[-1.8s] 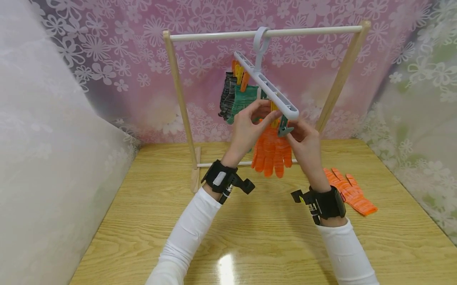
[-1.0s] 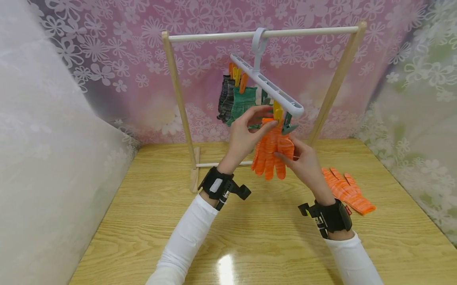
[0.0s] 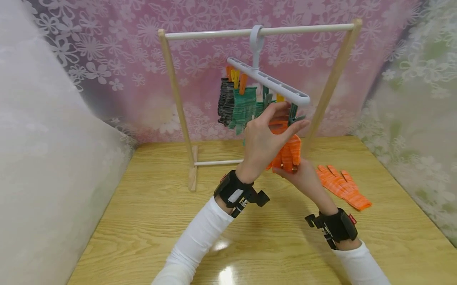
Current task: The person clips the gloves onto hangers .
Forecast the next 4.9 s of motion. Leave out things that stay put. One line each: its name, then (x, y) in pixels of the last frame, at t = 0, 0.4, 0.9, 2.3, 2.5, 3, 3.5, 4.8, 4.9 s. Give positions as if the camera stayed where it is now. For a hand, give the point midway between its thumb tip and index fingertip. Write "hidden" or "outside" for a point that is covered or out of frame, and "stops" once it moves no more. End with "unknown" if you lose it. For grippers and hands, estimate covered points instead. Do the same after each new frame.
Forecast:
orange knit glove: (287, 147) (277, 144) stops
orange knit glove: (343, 188) (343, 188) (337, 186) (331, 204) (324, 204) (315, 208) (313, 206) (286, 205) (286, 205)
left hand: (300, 116) (299, 117) (298, 118) (292, 120) (292, 120) (291, 121) (290, 122) stops
right hand: (281, 167) (298, 174) (331, 182) (327, 199) (323, 198) (314, 197) (309, 210) (284, 184) (281, 184)

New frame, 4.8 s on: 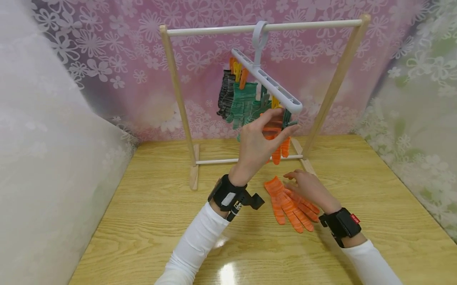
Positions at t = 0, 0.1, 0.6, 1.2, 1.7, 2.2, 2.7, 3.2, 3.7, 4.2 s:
orange knit glove: (289, 204) (289, 204) (286, 202) (287, 200) (289, 194) (292, 186) (287, 172) (286, 163) stops
right hand: (286, 183) (284, 182) (277, 185) (277, 180) (284, 176) (290, 170) (292, 154) (297, 143) (299, 137) (298, 131)

